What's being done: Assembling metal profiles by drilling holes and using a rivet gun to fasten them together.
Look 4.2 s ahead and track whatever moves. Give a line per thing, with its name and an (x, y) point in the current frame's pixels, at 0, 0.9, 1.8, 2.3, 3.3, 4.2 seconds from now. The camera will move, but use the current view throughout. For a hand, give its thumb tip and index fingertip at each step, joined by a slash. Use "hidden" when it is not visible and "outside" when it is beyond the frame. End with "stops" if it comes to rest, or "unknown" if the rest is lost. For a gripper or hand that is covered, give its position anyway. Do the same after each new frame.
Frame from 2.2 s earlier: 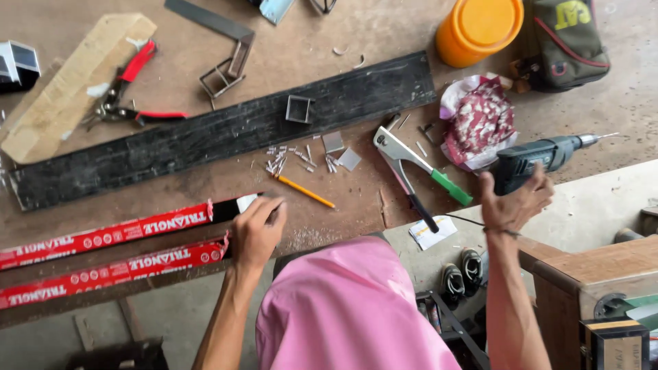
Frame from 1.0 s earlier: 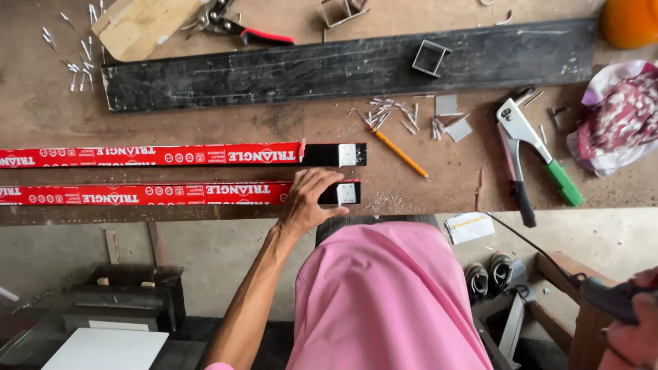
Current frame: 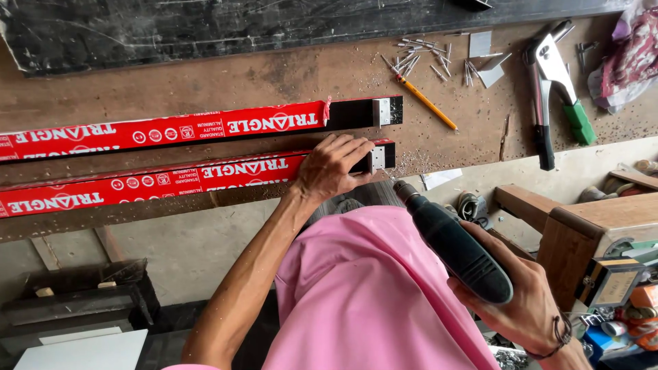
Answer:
dark teal electric drill: (458, 247) (449, 235) (438, 225) (438, 231) (440, 225) (432, 227)
right hand: (455, 287)/(466, 224) (447, 267)/(451, 202) (450, 255)/(430, 184) (444, 278)/(422, 198) (449, 253)/(418, 202) (446, 245)/(406, 204)

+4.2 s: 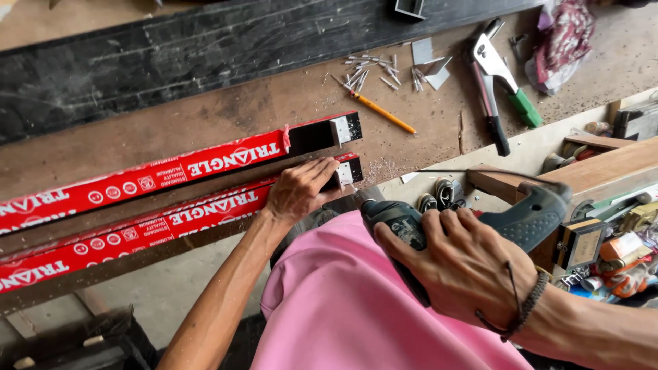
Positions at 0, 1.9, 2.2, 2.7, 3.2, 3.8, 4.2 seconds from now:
dark teal electric drill: (406, 236) (577, 165) (605, 75) (597, 69) stops
rivet gun with green and black handles: (496, 80) (496, 80) (496, 80) (496, 80) (608, 104) (460, 155) (461, 160)
small silver blind rivet: hidden hidden hidden hidden (468, 81) (461, 112) hidden
left hand: (345, 189)/(337, 161) (347, 182)/(344, 160) (371, 192)/(349, 155) (381, 87)/(380, 90) (478, 82)/(473, 65) (459, 112)/(441, 91) (487, 185)/(409, 104)
right hand: (420, 255)/(377, 222) (561, 212)/(629, 152) (581, 85)/(646, 53) (535, 90)/(557, 84) (569, 139)/(580, 124) (469, 168)/(425, 177) (448, 201)/(443, 199)

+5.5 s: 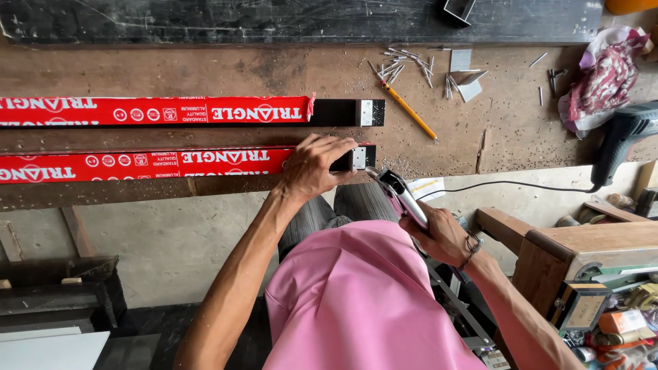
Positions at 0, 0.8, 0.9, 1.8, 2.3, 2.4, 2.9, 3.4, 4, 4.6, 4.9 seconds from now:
rivet gun with green and black handles: (403, 197) (394, 195) (393, 196) (402, 196) (395, 191) (393, 193) (388, 193) (397, 196) (392, 194) (536, 204) (534, 127)
right hand: (402, 225)/(416, 227) (399, 226)/(409, 213) (395, 224)/(409, 208) (433, 235)/(424, 218) (396, 218)/(411, 208) (395, 217)/(409, 208) (395, 217)/(407, 208) (423, 229)/(415, 209) (392, 208)/(405, 205) (527, 216)/(529, 235) (517, 148)/(527, 139)

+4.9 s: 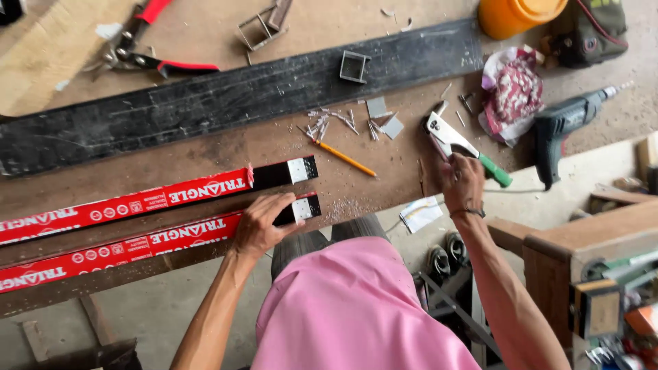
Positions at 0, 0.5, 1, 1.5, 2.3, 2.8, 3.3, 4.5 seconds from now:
small square metal tube offcut: (354, 67) (357, 70) (277, 174) (288, 173) (297, 170) stops
left hand: (306, 226)/(294, 198) (335, 88)/(357, 49) (292, 189)/(289, 148) (303, 183)/(293, 142) (307, 185)/(293, 153) (307, 185)/(296, 162) (303, 185)/(288, 182) (307, 186)/(290, 180)
right hand: (452, 167)/(458, 157) (472, 161)/(488, 144) (403, 189)/(411, 169) (384, 204)/(391, 184) (306, 186)/(306, 152) (315, 189)/(314, 148) (365, 205)/(370, 171) (315, 189)/(314, 144)

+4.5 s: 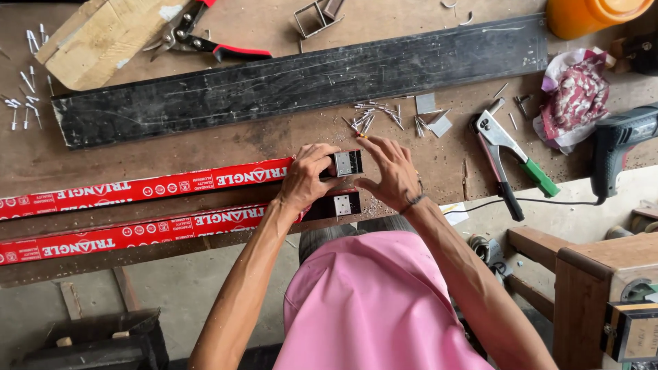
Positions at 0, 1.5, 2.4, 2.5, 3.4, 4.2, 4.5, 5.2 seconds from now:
dark teal electric drill: (629, 131) (616, 240) (528, 246) (526, 246) (528, 242) (461, 289) (452, 289) (399, 267)
small square metal tube offcut: (341, 163) (344, 164) (339, 210) (341, 208) stops
left hand: (347, 180)/(331, 173) (352, 175)/(339, 159) (349, 225)/(339, 195) (347, 224)/(337, 192) (350, 218)/(339, 198) (344, 218)/(339, 190) (345, 217)/(340, 190) (343, 219)/(331, 212)
right hand: (355, 184)/(359, 138) (622, 213)/(626, 216) (495, 270)/(556, 249) (493, 270)/(553, 248) (503, 280)/(546, 240) (446, 329)/(481, 286) (440, 330)/(469, 284) (406, 310)/(416, 254)

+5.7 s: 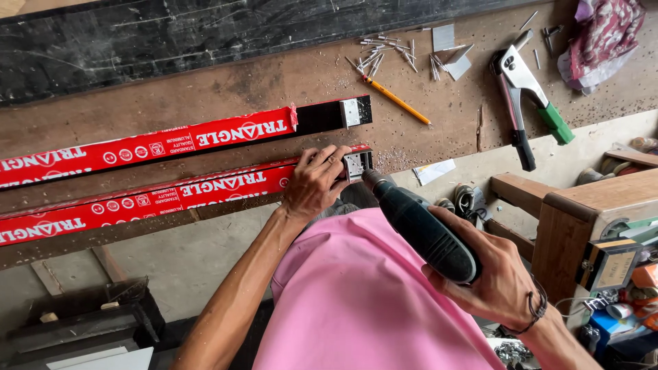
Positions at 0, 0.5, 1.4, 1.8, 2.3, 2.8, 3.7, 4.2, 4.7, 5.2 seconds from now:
dark teal electric drill: (424, 228) (427, 224) (405, 204) (410, 205) (412, 206) (416, 205) (390, 181) (397, 211) stops
left hand: (353, 178)/(342, 167) (351, 178)/(344, 163) (348, 180)/(343, 166) (350, 178)/(342, 170) (349, 177)/(340, 172) (349, 177)/(339, 174) (343, 174)/(336, 172) (346, 174)/(340, 171) (346, 182)/(347, 150) (348, 179)/(350, 149)
right hand: (429, 274)/(434, 210) (433, 270)/(438, 207) (431, 236)/(399, 170) (432, 240)/(402, 171) (431, 262)/(397, 175) (425, 263)/(400, 176) (416, 229)/(373, 176) (427, 279)/(386, 181) (422, 282)/(389, 180) (421, 276)/(388, 182)

